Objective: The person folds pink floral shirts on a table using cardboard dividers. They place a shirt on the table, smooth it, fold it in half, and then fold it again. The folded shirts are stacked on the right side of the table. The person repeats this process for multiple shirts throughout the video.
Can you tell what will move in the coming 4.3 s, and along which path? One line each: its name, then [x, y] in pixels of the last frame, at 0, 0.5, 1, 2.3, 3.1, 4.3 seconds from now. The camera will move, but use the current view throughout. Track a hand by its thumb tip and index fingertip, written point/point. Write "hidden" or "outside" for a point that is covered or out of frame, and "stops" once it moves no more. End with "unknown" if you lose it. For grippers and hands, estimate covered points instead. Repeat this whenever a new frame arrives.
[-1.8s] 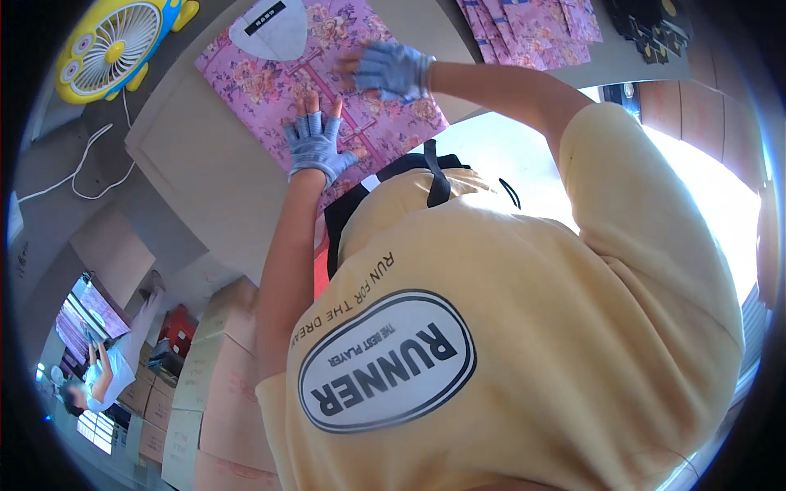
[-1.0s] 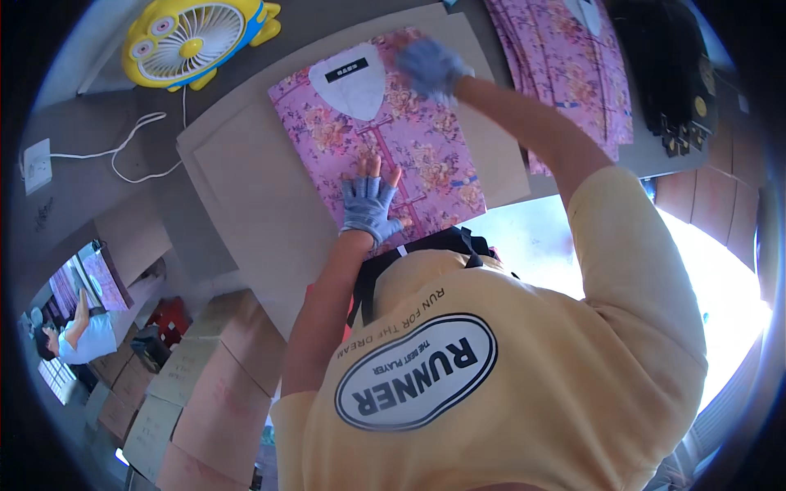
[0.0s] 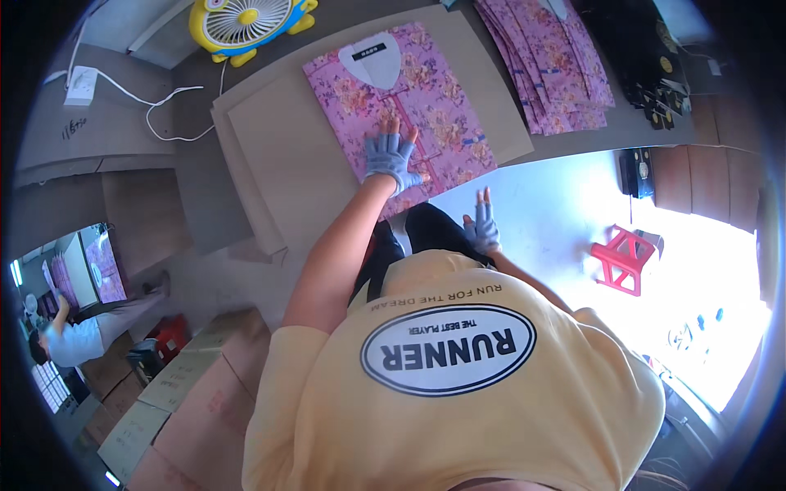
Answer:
pink floral paper shirt: [399, 120] [427, 106] [532, 57] [554, 48] stops
pink floral paper shirt: [307, 153] [307, 153] [307, 153] [373, 123] [368, 127] [378, 152]
left hand: [424, 179]/[413, 126] [440, 161]/[422, 120] [548, 83]/[544, 58] [260, 170]/[258, 176] [356, 116]/[340, 96] [350, 126]/[339, 100]
right hand: [469, 211]/[484, 187] [508, 151]/[508, 139] [577, 112]/[579, 112] [501, 50]/[499, 51] [382, 105]/[380, 73] [378, 138]/[376, 96]

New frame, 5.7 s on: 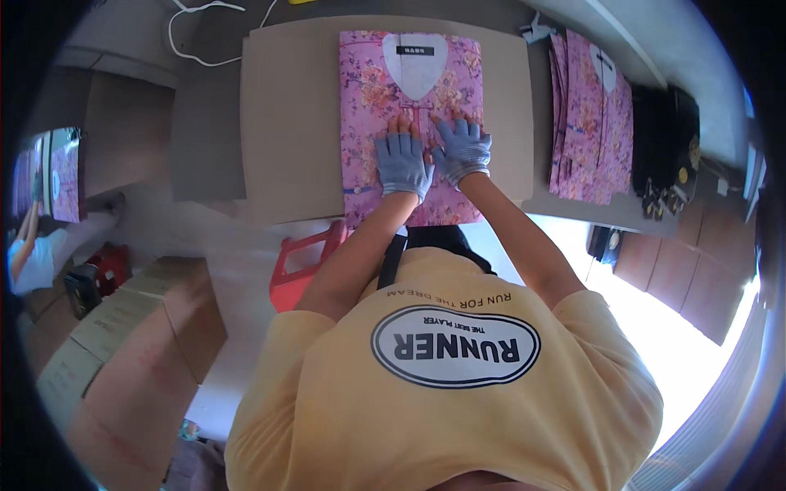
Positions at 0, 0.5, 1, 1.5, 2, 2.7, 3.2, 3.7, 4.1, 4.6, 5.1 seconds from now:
pink floral paper shirt: [413, 126] [406, 133] [418, 134] [409, 141] [411, 133] [445, 124] [420, 138] [405, 145] [409, 153] [412, 154] [409, 145]
left hand: [428, 154]/[411, 123] [439, 156]/[418, 125] [440, 154]/[422, 124] [447, 164]/[431, 134] [436, 162]/[420, 130] [435, 237]/[442, 203] [363, 215]/[365, 208] [409, 122]/[402, 95] stops
right hand: [434, 144]/[437, 114] [327, 31]/[326, 11] [314, 227]/[291, 214] [298, 22]/[296, 8] [345, 184]/[332, 153] [436, 171]/[445, 139] [433, 177]/[440, 146] [426, 181]/[425, 150] [407, 205]/[394, 196] [413, 219]/[403, 212] [417, 226]/[410, 217]

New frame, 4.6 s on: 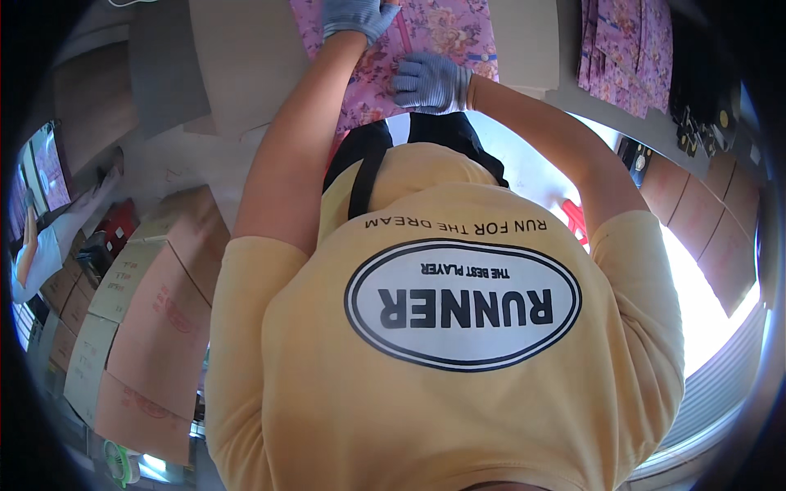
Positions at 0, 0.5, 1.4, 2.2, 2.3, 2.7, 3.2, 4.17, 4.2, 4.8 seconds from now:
pink floral paper shirt: [403, 31] [398, 22] [385, 7] [390, 15] [394, 16] [399, 21] [394, 7] [392, 15] [393, 16] [559, 11]
left hand: outside outside [403, 13]/outside [408, 15]/outside [406, 13]/outside [402, 10]/outside [407, 17]/outside [404, 8]/outside [401, 9]/outside outside
right hand: [411, 105]/[397, 98] [416, 113]/[407, 103] [434, 67]/[423, 40] outside outside [449, 76]/[425, 51] outside [476, 117]/[477, 93] [485, 111]/[484, 94] [593, 103]/[594, 91]

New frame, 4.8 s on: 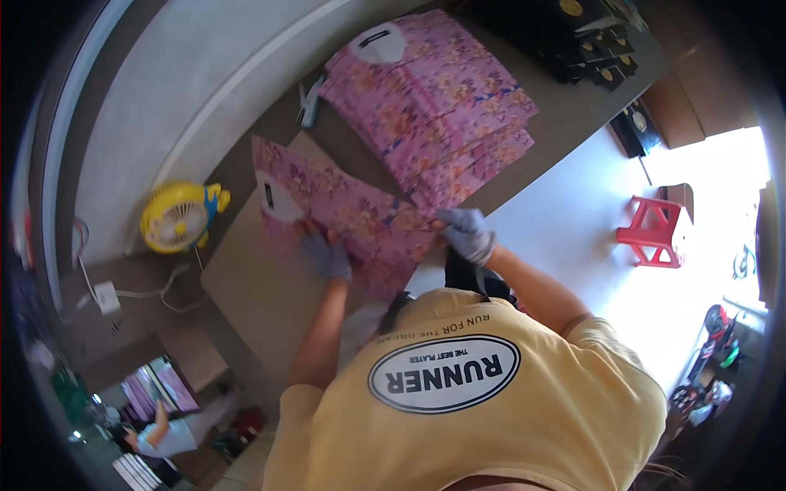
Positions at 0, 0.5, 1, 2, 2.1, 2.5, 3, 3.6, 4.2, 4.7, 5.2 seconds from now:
pink floral paper shirt: [344, 215] [424, 107] [414, 99] stops
pink floral paper shirt: [258, 295] [258, 295] [258, 295] [301, 257] [299, 263] [310, 255] [329, 268] [324, 287] [330, 274] [324, 277] [338, 275]
left hand: [332, 231]/[304, 218] [437, 121]/[418, 98] [333, 278]/[325, 277] [246, 315]/[243, 311] [248, 305]/[230, 293] [295, 259]/[275, 248] [263, 260]/[251, 251] [265, 264]/[248, 254] [284, 251]/[260, 246] [287, 254]/[272, 246] [284, 265]/[262, 253]
right hand: [441, 229]/[431, 220] [506, 149]/[501, 144] [365, 192]/[373, 167] [350, 159]/[347, 148] [327, 182]/[319, 159] [286, 238]/[277, 214] [300, 216]/[290, 196] [295, 207]/[294, 185] [298, 212]/[295, 192] [302, 225]/[294, 202] [301, 243]/[296, 221]

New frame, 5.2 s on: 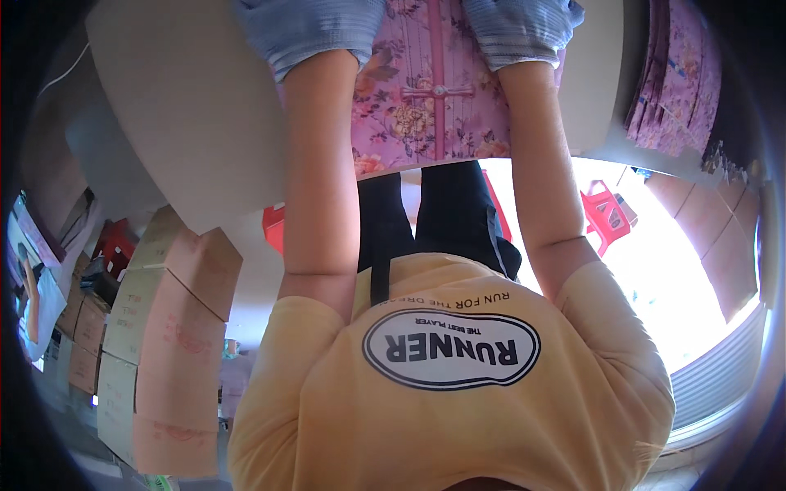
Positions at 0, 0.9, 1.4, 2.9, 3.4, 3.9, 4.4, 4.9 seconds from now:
pink floral paper shirt: [430, 61] [419, 49] [409, 18] outside outside outside [425, 15] [419, 21]
left hand: outside outside outside outside [449, 18]/outside outside unknown
right hand: outside [404, 99]/[417, 32] [405, 135]/[409, 79] [475, 94]/[472, 41] [487, 136]/[495, 99] outside outside outside

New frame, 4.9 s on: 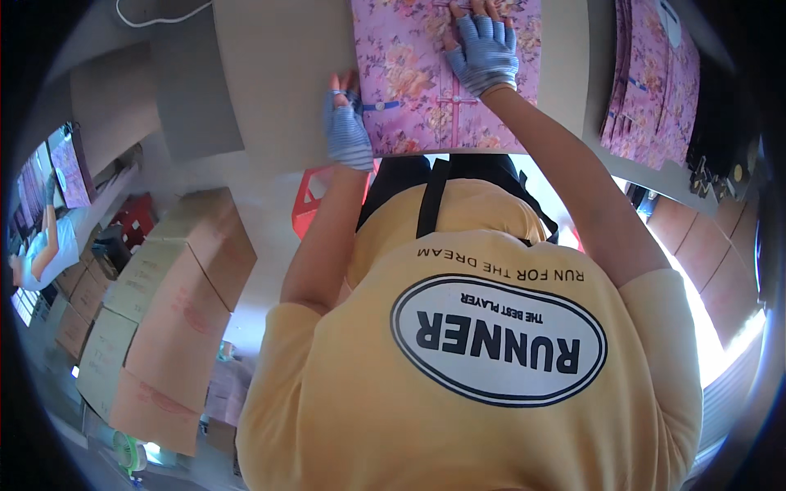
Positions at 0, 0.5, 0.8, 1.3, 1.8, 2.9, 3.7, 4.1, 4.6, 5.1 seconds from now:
pink floral paper shirt: [448, 55] [452, 57] [455, 54] [448, 33] [446, 37] [456, 31] [459, 52] [457, 29] [458, 56] [458, 42]
left hand: [345, 81]/[350, 67] [382, 101]/[386, 102] [369, 81]/[386, 81] [369, 38]/[380, 44] outside [434, 77]/[425, 42] [475, 114]/[465, 79] [472, 114]/[463, 79] [476, 150]/[472, 116] [456, 159]/[459, 128]
right hand: [450, 36]/[461, 5] [449, 33]/[454, 1] [450, 33]/[455, 1] [451, 35]/[457, 2] [447, 38]/[456, 2] [460, 112]/[459, 71] outside [344, 194]/[310, 191] [313, 41]/[294, 20] [317, 103]/[311, 96]

